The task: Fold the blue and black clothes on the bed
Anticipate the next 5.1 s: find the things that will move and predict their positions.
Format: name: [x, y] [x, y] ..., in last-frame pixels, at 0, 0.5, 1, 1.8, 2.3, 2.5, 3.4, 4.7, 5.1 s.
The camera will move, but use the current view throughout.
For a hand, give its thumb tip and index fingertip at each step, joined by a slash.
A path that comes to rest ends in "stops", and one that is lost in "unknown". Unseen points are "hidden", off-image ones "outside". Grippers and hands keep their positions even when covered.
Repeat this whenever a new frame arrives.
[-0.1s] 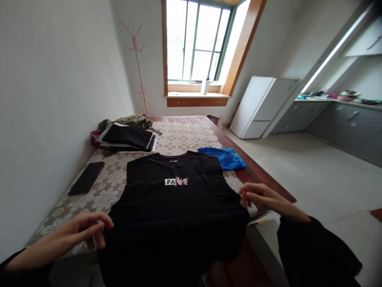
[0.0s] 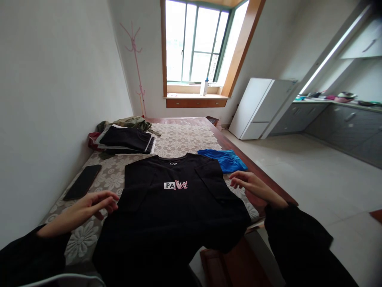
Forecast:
black printed T-shirt: [175, 214] [176, 198] [173, 188] [174, 193] [174, 193] [174, 193] [175, 206] hidden [175, 214]
left hand: [113, 200]/[120, 203] [133, 164]/[130, 165] [128, 158]/[123, 158] [135, 165]/[137, 163] [135, 164]/[139, 161] [134, 164]/[139, 162] [144, 194]/[148, 178] unknown
right hand: [232, 181]/[230, 182] [206, 157]/[210, 159] [212, 153]/[213, 154] [206, 158]/[206, 154] [209, 157]/[203, 158] [208, 157]/[202, 158] [207, 180]/[202, 169] unknown

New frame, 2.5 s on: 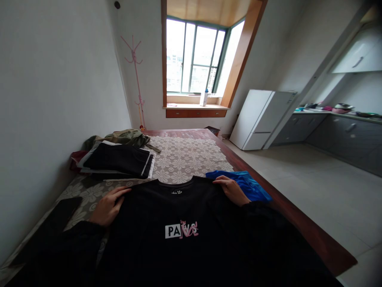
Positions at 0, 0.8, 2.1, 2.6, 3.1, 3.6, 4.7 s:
black printed T-shirt: [178, 239] [180, 264] hidden [180, 267] outside hidden [180, 235]
left hand: [125, 197]/[131, 191] [136, 249]/[142, 220] unknown
right hand: [220, 184]/[212, 184] [222, 220]/[215, 202] unknown

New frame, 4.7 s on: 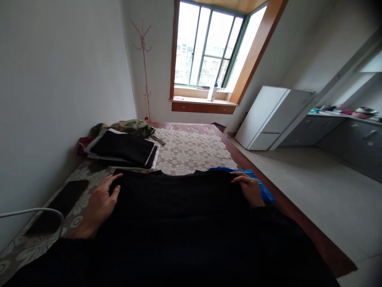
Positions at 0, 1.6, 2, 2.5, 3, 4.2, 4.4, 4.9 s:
black printed T-shirt: [179, 223] [190, 220] [187, 222] [190, 221] [191, 216] [186, 215] [187, 217] [185, 219]
right hand: [236, 179]/[230, 181] [227, 183]/[223, 179] stops

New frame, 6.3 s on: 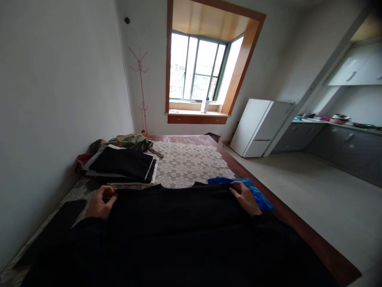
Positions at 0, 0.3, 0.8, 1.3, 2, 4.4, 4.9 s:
black printed T-shirt: [179, 231] [180, 231] [181, 232] [180, 232] [181, 234] [182, 247] [181, 248]
left hand: [117, 194]/[114, 193] [121, 197]/[123, 196] [124, 200]/[126, 188] stops
right hand: [231, 187]/[231, 184] [231, 191]/[228, 187] [234, 195]/[225, 184] [234, 195]/[225, 184] [234, 195]/[225, 184] outside outside/[287, 283]

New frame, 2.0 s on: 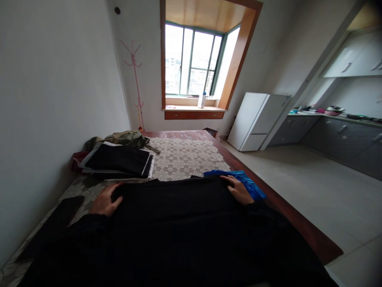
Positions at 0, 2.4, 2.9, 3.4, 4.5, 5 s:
black printed T-shirt: [178, 225] [179, 236] [179, 237] [181, 240] [175, 202] [176, 201]
right hand: [229, 186]/[220, 176] [274, 268]/[283, 273] [285, 278]/[276, 263] [287, 245]/[279, 242] [224, 180]/[221, 180] [224, 180]/[220, 179]

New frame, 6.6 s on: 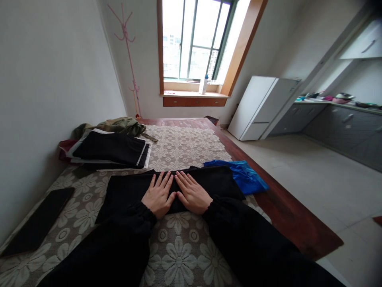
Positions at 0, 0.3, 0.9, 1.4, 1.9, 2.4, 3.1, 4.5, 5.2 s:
right hand: [177, 194]/[174, 177] [178, 194]/[174, 177] [178, 194]/[171, 181] [179, 192]/[174, 183] stops

